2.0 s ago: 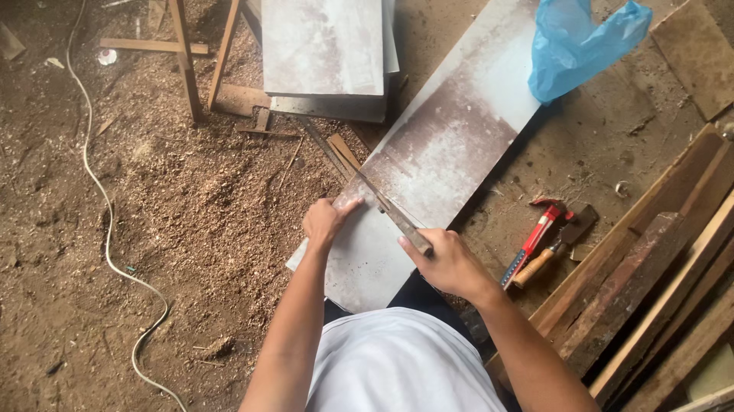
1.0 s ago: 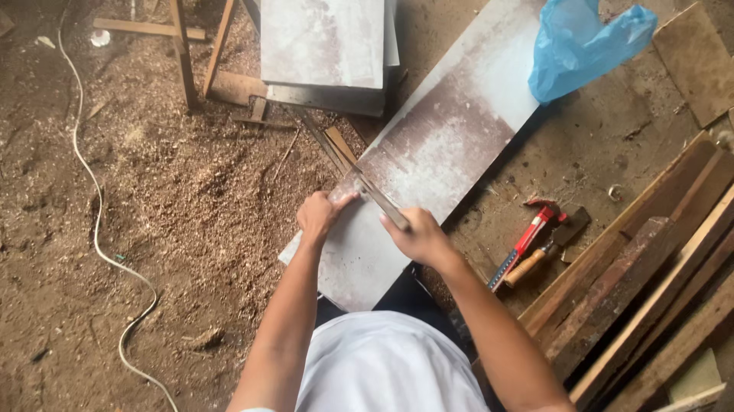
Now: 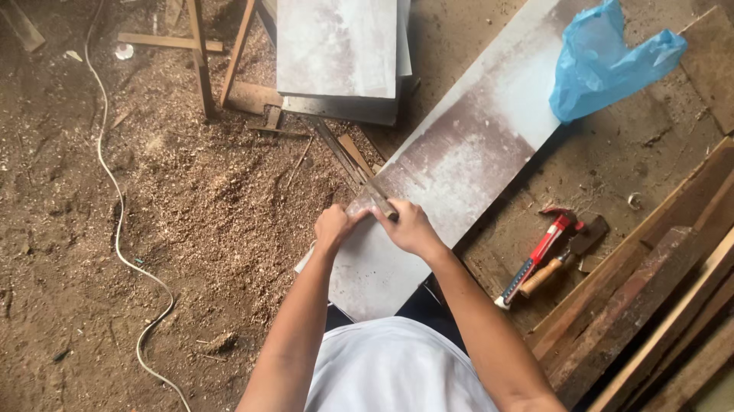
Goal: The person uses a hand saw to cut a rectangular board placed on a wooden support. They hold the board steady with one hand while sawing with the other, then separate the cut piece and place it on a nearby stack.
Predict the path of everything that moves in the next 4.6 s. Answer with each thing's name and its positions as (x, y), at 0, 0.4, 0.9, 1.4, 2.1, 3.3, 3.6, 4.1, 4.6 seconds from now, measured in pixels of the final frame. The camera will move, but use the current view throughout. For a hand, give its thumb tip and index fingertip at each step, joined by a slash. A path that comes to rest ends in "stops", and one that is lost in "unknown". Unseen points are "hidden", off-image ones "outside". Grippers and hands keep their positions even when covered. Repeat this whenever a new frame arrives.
hand saw with wooden handle: (374, 192) (394, 203) (387, 203) (420, 235) (400, 208) (388, 201) (398, 211) (376, 190) (407, 232)
right hand: (374, 208)/(386, 213) (401, 222)/(415, 239) (389, 221)/(403, 237) (439, 272)/(456, 297) (412, 239)/(431, 258) (392, 218)/(404, 235) (408, 239)/(421, 255) (382, 209)/(393, 220) (422, 273)/(443, 292)

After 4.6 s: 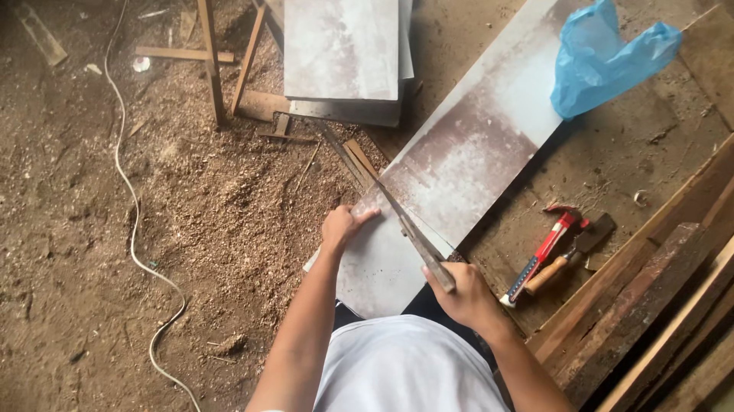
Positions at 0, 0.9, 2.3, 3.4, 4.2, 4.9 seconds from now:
hand saw with wooden handle: (413, 232) (423, 226) (430, 218) (398, 203) (402, 210) (408, 225)
right hand: (428, 273)/(448, 292) (438, 257)/(451, 274) (442, 247)/(449, 260) (406, 226)/(414, 236) (410, 232)/(423, 244) (413, 248)/(430, 260)

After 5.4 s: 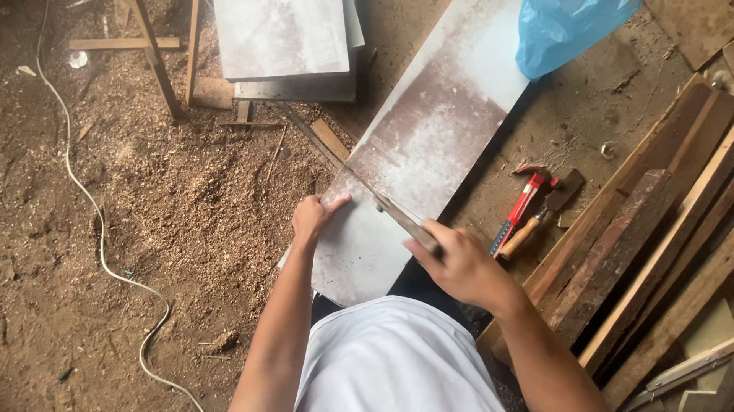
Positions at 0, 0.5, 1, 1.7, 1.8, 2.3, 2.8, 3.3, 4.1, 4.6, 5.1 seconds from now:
hand saw with wooden handle: (390, 208) (346, 179) (345, 169) (376, 193) (354, 172) (382, 201) (337, 173) (376, 199) (373, 191) (381, 201) (342, 166)
right hand: (409, 247)/(425, 251) (342, 192)/(354, 193) (343, 184)/(362, 196) (381, 210)/(395, 220) (359, 186)/(361, 182) (385, 223)/(403, 225) (329, 183)/(347, 195) (382, 219)/(404, 238) (379, 211)/(401, 233) (392, 228)/(414, 244) (339, 175)/(358, 194)

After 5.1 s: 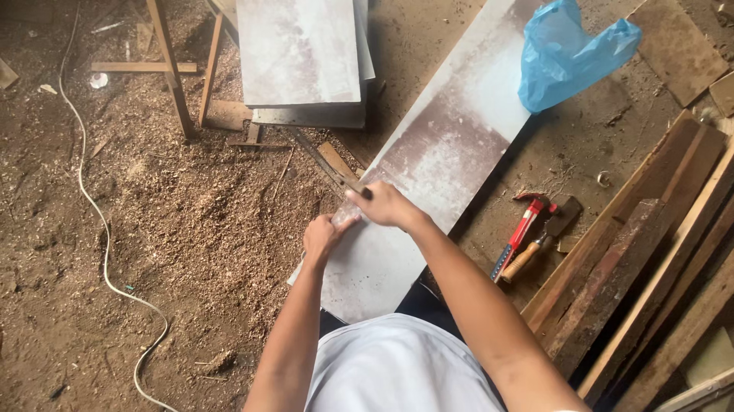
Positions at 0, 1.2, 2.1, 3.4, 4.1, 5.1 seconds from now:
hand saw with wooden handle: (351, 185) (402, 235) (398, 229) (379, 215) (357, 189) (385, 209)
right hand: (348, 194)/(366, 213) (418, 271)/(443, 293) (413, 260)/(436, 283) (382, 236)/(399, 252) (351, 201)/(367, 213) (386, 230)/(409, 247)

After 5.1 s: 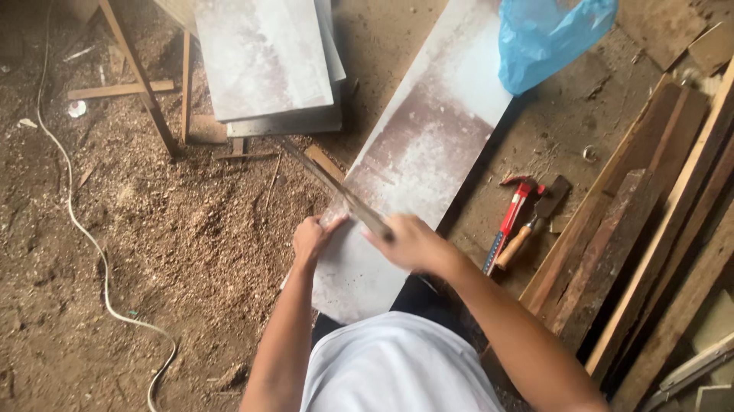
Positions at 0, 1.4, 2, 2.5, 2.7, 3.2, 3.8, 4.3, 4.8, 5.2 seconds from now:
hand saw with wooden handle: (365, 214) (360, 218) (336, 200) (320, 183) (317, 187) (329, 196) (355, 220) (332, 200) (336, 197) (345, 208)
left hand: (346, 216)/(328, 220) (349, 222)/(328, 235) (349, 221)/(327, 225) (347, 219)/(330, 231) stops
right hand: (367, 235)/(393, 249) (379, 244)/(388, 230) (349, 209)/(358, 204) (330, 195)/(335, 184) (329, 201)/(331, 176) (332, 202)/(340, 192) (377, 251)/(383, 239) (344, 221)/(351, 206) (342, 208)/(345, 195) (358, 230)/(367, 219)

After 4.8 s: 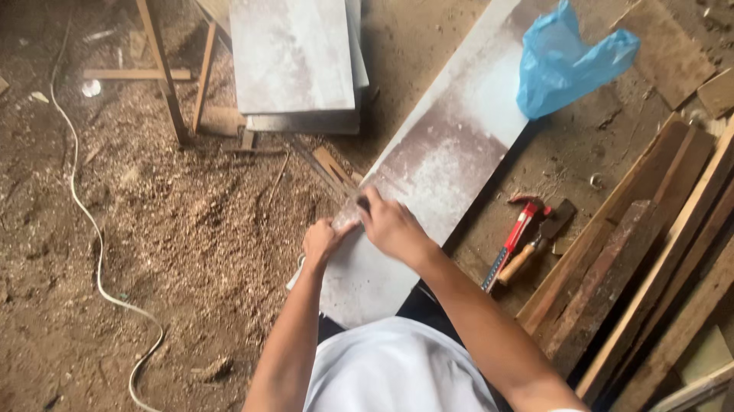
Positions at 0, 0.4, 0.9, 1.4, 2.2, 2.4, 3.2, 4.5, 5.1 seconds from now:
hand saw with wooden handle: (357, 199) (369, 211) (341, 191) (370, 215) (382, 211) (384, 209) (385, 192) (378, 194) (342, 165)
left hand: (359, 224)/(336, 231) (357, 224)/(337, 234) (354, 224)/(338, 231) (358, 226)/(337, 229) (310, 241)/(298, 238) (304, 261)/(302, 262) (301, 236)/(299, 237) (306, 250)/(300, 252) (313, 260)/(305, 262)
right hand: (362, 210)/(365, 198) (381, 233)/(389, 223) (345, 200)/(354, 188) (377, 226)/(384, 214) (396, 230)/(405, 221) (398, 227)/(408, 220) (396, 210)/(402, 212) (386, 207)/(389, 205) (341, 173)/(349, 179)

